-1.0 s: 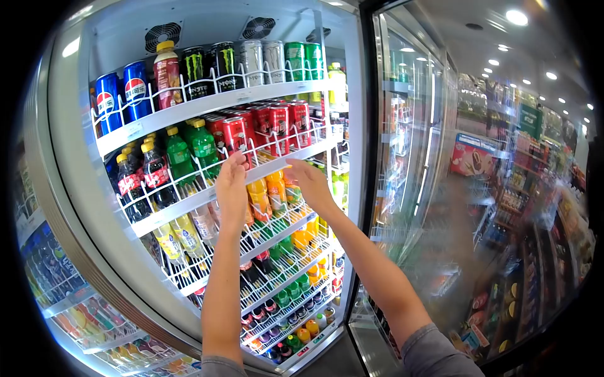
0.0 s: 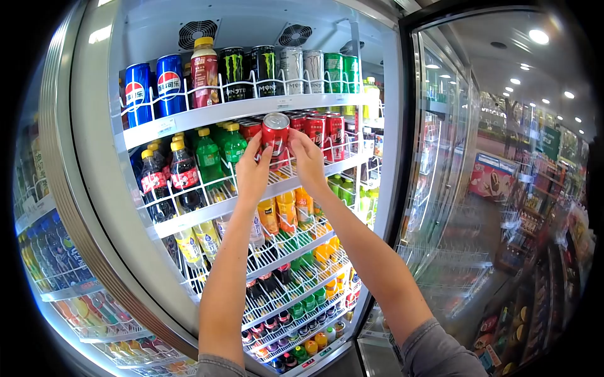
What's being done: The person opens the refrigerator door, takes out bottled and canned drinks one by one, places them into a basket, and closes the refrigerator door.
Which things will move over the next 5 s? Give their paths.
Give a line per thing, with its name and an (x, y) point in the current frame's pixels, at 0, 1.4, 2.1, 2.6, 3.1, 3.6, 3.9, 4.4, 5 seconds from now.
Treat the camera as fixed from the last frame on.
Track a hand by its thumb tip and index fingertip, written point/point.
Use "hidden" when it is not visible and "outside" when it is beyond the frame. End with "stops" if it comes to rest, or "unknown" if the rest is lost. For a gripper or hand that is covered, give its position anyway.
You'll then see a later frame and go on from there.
red Coca-Cola can: (275, 138) (343, 266) outside outside hidden hidden hidden hidden hidden
left hand: (269, 149)/(260, 136) (332, 276)/(322, 254) outside outside unknown
right hand: (295, 141)/(291, 131) (351, 282)/(352, 256) outside outside unknown

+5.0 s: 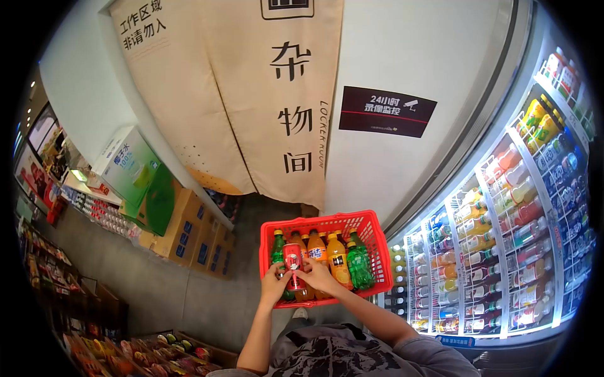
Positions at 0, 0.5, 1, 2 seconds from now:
left hand: (290, 273)/(283, 264) (293, 253)/(292, 246) (345, 261)/(347, 254) (460, 352)/(463, 349)
right hand: (295, 273)/(302, 262) (308, 265)/(314, 255) (352, 267)/(356, 258) (464, 365)/(470, 358)

